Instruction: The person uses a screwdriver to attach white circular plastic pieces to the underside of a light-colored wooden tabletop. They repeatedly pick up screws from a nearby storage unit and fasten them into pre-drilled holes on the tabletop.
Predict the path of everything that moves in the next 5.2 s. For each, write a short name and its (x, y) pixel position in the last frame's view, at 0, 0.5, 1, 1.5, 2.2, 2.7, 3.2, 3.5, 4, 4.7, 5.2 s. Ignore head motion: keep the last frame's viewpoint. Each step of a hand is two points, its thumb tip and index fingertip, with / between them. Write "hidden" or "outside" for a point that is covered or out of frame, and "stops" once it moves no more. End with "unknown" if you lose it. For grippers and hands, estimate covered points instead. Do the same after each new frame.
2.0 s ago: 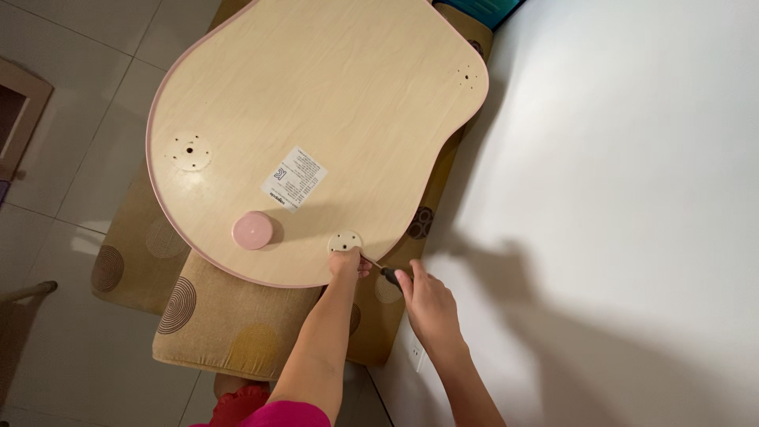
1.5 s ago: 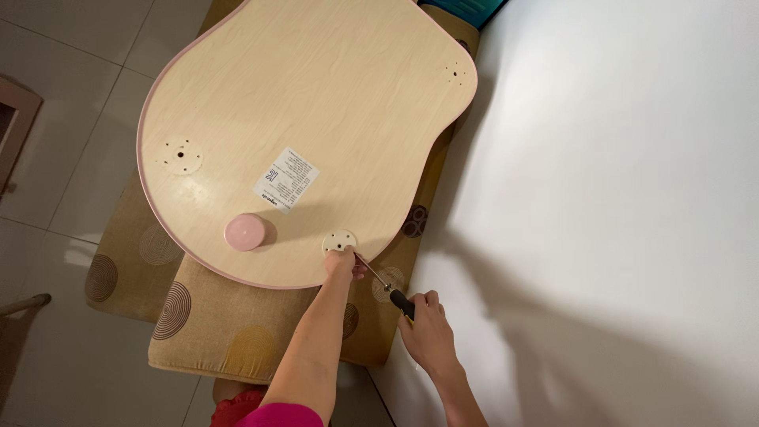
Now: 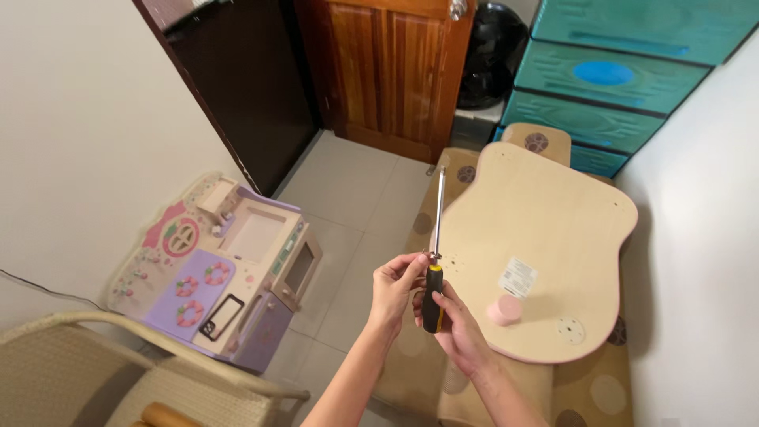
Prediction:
black and yellow screwdriver: (435, 256) (372, 156) (370, 39) outside outside outside outside outside (528, 187) outside outside
left hand: (422, 257)/(429, 258) (341, 158)/(351, 162) (350, 33)/(362, 39) outside outside outside outside (547, 4)/(548, 15) (548, 179)/(549, 193) (679, 416)/outside (684, 404)/(690, 412)
right hand: (438, 292)/(424, 280) (366, 188)/(358, 187) (359, 60)/(359, 60) outside outside outside outside outside/(532, 7) (494, 180)/(499, 190) (573, 426)/outside outside

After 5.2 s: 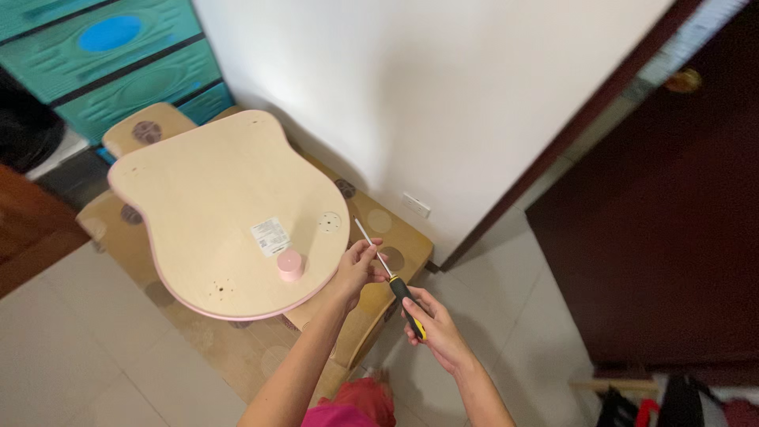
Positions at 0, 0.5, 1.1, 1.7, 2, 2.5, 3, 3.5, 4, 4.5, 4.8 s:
black and yellow screwdriver: (391, 276) (391, 223) (359, 209) (356, 207) (351, 204) (341, 198) (333, 198) stops
left hand: (372, 245)/(380, 242) (369, 219)/(371, 218) (360, 213)/(350, 216) (357, 211)/(349, 213) (352, 207)/(353, 207) (338, 204)/(350, 198) (334, 201)/(338, 191) (332, 196)/(337, 190) (338, 199)/(341, 187) (335, 196)/(341, 186) (335, 199)/(344, 192)
right hand: (408, 301)/(400, 294) (404, 230)/(402, 233) (374, 204)/(369, 202) (368, 200)/(363, 197) (363, 199)/(356, 196) (341, 192)/(339, 185) (342, 187)/(330, 191) (338, 186)/(329, 190) (331, 185)/(353, 182) (344, 188)/(334, 185) (333, 190)/(332, 184)

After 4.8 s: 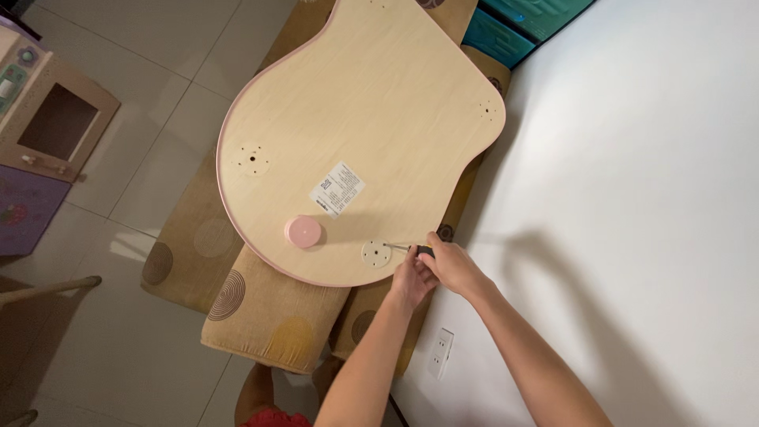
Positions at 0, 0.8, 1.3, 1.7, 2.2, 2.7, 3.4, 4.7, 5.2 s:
right hand: (421, 254)/(429, 247) (410, 246)/(425, 242) (424, 271)/(424, 250) (422, 245)/(436, 240) (431, 276)/(434, 246) (439, 264)/(426, 246) (431, 263)/(416, 251) (419, 240)/(433, 262) (432, 266)/(417, 253)

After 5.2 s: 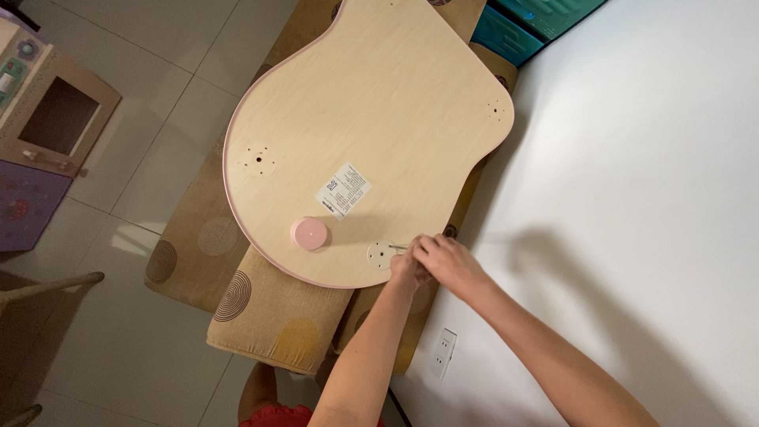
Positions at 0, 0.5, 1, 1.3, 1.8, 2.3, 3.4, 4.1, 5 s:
black and yellow screwdriver: (412, 248) (414, 248) (414, 247) (412, 251) (415, 249) (416, 243) (417, 256) (419, 253) (421, 262)
left hand: (414, 239)/(426, 252) (413, 251)/(429, 253) (409, 249)/(426, 251) (414, 248)/(424, 257) (410, 248)/(427, 256) (409, 240)/(431, 243) (418, 248)/(431, 254) (413, 256)/(429, 259) (390, 264)/(385, 259)
right hand: (439, 262)/(424, 250) (433, 273)/(430, 250) (425, 256)/(433, 258) (440, 273)/(426, 259) (433, 268)/(427, 251) (426, 250)/(436, 255) (430, 263)/(432, 248) (432, 259)/(444, 262) (439, 285)/(443, 275)

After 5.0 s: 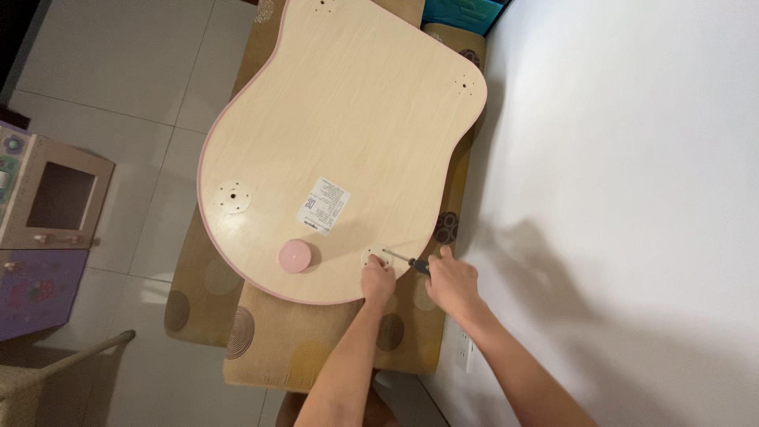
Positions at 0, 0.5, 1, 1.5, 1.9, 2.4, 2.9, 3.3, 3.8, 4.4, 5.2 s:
black and yellow screwdriver: (412, 262) (416, 271) (425, 264) (355, 306) (204, 290) (16, 228) outside outside outside outside outside
small metal screw: (384, 249) hidden hidden hidden (146, 273) outside hidden hidden hidden outside hidden
left hand: (388, 266)/(382, 262) (377, 250)/(377, 238) (389, 242)/(388, 245) (334, 259)/(334, 252) (136, 279)/(142, 264) outside outside outside outside outside outside
right hand: (434, 282)/(438, 271) (433, 299)/(442, 284) (429, 292)/(428, 289) (339, 351)/(335, 329) (181, 330)/(181, 305) outside outside outside outside outside outside

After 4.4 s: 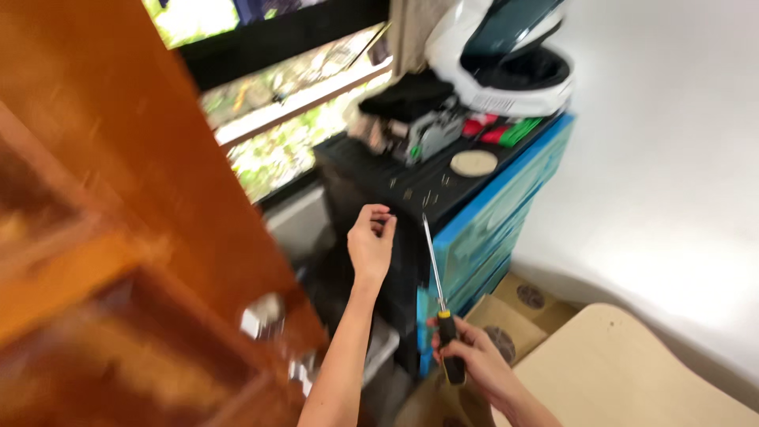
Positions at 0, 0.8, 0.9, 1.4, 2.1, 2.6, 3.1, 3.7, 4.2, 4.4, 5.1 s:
black and yellow screwdriver: (442, 305) (478, 304) (499, 311) outside outside outside outside outside (652, 405) (615, 336) (533, 170)
white round plastic plate with holes: outside outside outside outside outside outside outside outside (573, 375) (568, 315) (508, 173)
left hand: (391, 220)/(385, 213) (443, 209)/(441, 206) (487, 227)/(485, 221) outside outside outside outside outside (587, 369)/(581, 360) (574, 306)/(573, 299) (496, 179)/(491, 174)
right hand: (442, 355)/(426, 329) (468, 340)/(460, 317) (491, 349)/(482, 326) outside outside outside outside outside (650, 412)/(648, 422) (609, 340)/(597, 340) (517, 170)/(520, 184)

